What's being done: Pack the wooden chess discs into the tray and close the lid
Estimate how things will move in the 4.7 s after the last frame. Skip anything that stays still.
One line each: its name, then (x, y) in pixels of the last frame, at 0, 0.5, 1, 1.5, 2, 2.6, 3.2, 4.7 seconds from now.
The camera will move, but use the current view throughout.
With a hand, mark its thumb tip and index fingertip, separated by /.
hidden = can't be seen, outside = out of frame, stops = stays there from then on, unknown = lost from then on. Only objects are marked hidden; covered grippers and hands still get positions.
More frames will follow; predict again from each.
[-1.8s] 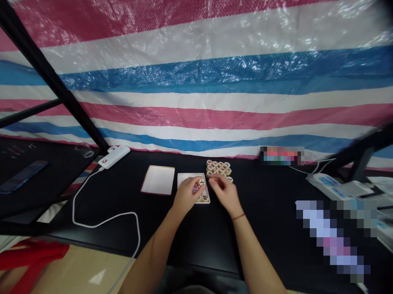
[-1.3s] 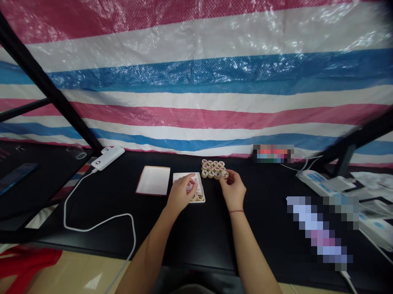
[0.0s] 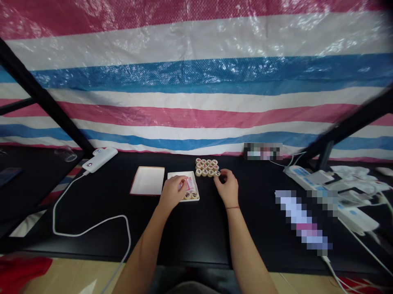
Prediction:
wooden chess disc: hidden hidden hidden hidden (188, 184) (201, 183) (202, 183) hidden
wooden chess disc: hidden hidden hidden hidden (175, 182) (163, 174) (165, 172) (201, 180)
left hand: (185, 182)/(189, 180) (177, 188)/(176, 191) (177, 189)/(175, 193) (177, 178)/(177, 182) (182, 177)/(178, 182) (168, 171)/(164, 169) (171, 168)/(170, 167) (190, 200)/(191, 189)
right hand: (216, 176)/(218, 172) (195, 181)/(193, 186) (199, 185)/(194, 185) (195, 184)/(191, 178) (189, 188)/(187, 180) (202, 186)/(201, 181) (204, 186)/(203, 184) (203, 182)/(201, 177)

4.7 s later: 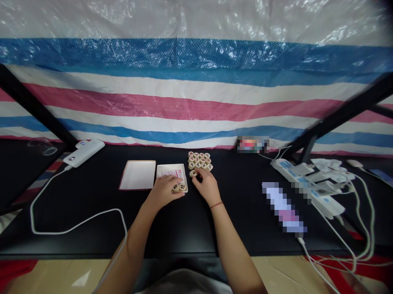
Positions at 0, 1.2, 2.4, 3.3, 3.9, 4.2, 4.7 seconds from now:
wooden chess disc: hidden hidden hidden (185, 176) (199, 174) stops
wooden chess disc: hidden hidden hidden (162, 176) (161, 170) (168, 171) (184, 181)
left hand: (182, 193)/(183, 182) (184, 192)/(182, 188) (171, 188)/(171, 190) (173, 173)/(170, 170) (163, 166)/(160, 163) (173, 173)/(170, 168) (182, 184)/(186, 174)
right hand: (195, 176)/(193, 171) (183, 179)/(181, 182) (183, 177)/(188, 188) (185, 179)/(183, 173) (199, 178)/(198, 175) (197, 173)/(196, 174) (185, 182)/(182, 179)

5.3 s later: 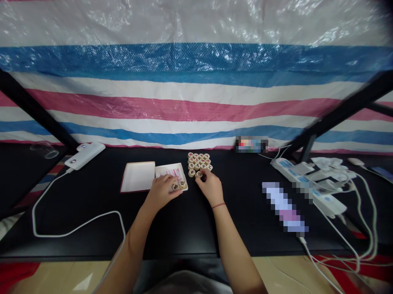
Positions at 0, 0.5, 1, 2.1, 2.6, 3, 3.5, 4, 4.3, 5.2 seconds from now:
wooden chess disc: hidden hidden (181, 182) (207, 173) (204, 173) (204, 174) (204, 174) (204, 174) hidden hidden
wooden chess disc: hidden hidden hidden (175, 187) (175, 187) (177, 186) (179, 185) (181, 184) (207, 168) (204, 172)
left hand: (179, 190)/(179, 179) (179, 189)/(180, 181) (171, 182)/(177, 178) (171, 180)/(172, 180) (172, 185)/(173, 187) (173, 185)/(174, 187) (174, 182)/(174, 184) (176, 179)/(175, 179) (182, 192)/(181, 179) (181, 193)/(182, 187)
right hand: (200, 176)/(199, 172) (198, 176)/(198, 171) (181, 184)/(179, 178) (204, 174)/(204, 172) (203, 176)/(203, 173) (181, 181)/(180, 185) (180, 183)/(179, 178) (180, 185)/(175, 179) (207, 171)/(209, 165) (203, 175)/(205, 172)

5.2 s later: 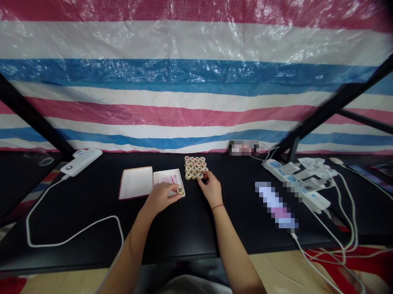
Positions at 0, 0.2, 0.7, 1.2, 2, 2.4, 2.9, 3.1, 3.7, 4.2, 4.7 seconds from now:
wooden chess disc: hidden hidden hidden (182, 186) (206, 175) (206, 177) (206, 177) (206, 177) hidden hidden hidden
wooden chess disc: (180, 190) (180, 190) (178, 188) (177, 187) (169, 177) (172, 177) (180, 184) (183, 183) (208, 175) stops
left hand: (179, 195)/(180, 190) (180, 195)/(180, 190) (180, 191)/(178, 192) (179, 188)/(181, 186) (171, 179)/(170, 173) (174, 181)/(172, 173) (178, 189)/(182, 182) (180, 188)/(182, 180) (180, 189)/(184, 187) (182, 198)/(186, 189) (156, 181)/(154, 174)
right hand: (200, 178)/(202, 174) (200, 175)/(201, 174) (180, 185)/(177, 189) (183, 184)/(179, 183) (202, 176)/(205, 174) (205, 177)/(207, 175) (179, 189)/(180, 183) (184, 185)/(183, 180) (208, 177)/(210, 173) (206, 177)/(209, 173) (167, 183)/(165, 178)

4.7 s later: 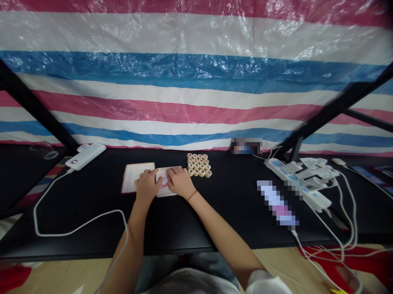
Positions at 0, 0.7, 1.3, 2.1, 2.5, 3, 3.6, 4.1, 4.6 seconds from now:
folded red-lined paper board: (167, 180) (189, 178) (201, 192) (203, 186) stops
left hand: (159, 177)/(157, 170) (164, 189)/(160, 178) (162, 188)/(160, 187) (169, 189)/(168, 189) (169, 189)/(167, 195) (172, 190)/(168, 197) (169, 190)/(166, 196) (170, 190)/(166, 196) (169, 190)/(165, 199)
right hand: (170, 179)/(168, 174) (196, 172)/(194, 171) (202, 194)/(195, 187) (190, 195)/(189, 196) (174, 194)/(175, 195) (196, 191)/(196, 183) (174, 194)/(177, 197) stops

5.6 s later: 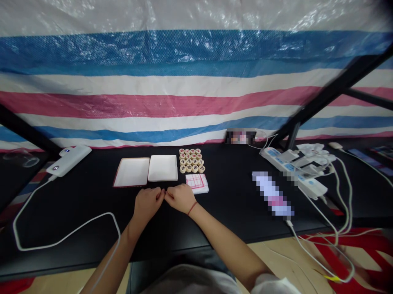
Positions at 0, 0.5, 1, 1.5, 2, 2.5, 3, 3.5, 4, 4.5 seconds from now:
white square tray: (163, 168) (163, 168) (163, 168) (163, 168) (163, 168) (163, 168) (163, 168) (163, 168) (167, 180) (170, 191)
folded red-lined paper board: (197, 183) (197, 183) (197, 183) (197, 183) (197, 183) (197, 183) (197, 183) (197, 183) (194, 189) (177, 197)
left hand: (161, 191)/(157, 200) (161, 191)/(157, 200) (161, 191)/(156, 200) (161, 191)/(157, 200) (161, 191)/(157, 200) (161, 191)/(157, 200) (161, 191)/(157, 200) (163, 189)/(162, 188) (165, 197)/(170, 197) (161, 198)/(160, 183)
right hand: (167, 192)/(171, 197) (167, 192)/(171, 197) (167, 192)/(171, 197) (167, 192)/(171, 197) (167, 192)/(171, 197) (167, 192)/(171, 197) (167, 192)/(172, 197) (184, 180)/(186, 189) (194, 191)/(195, 183) (182, 191)/(181, 188)

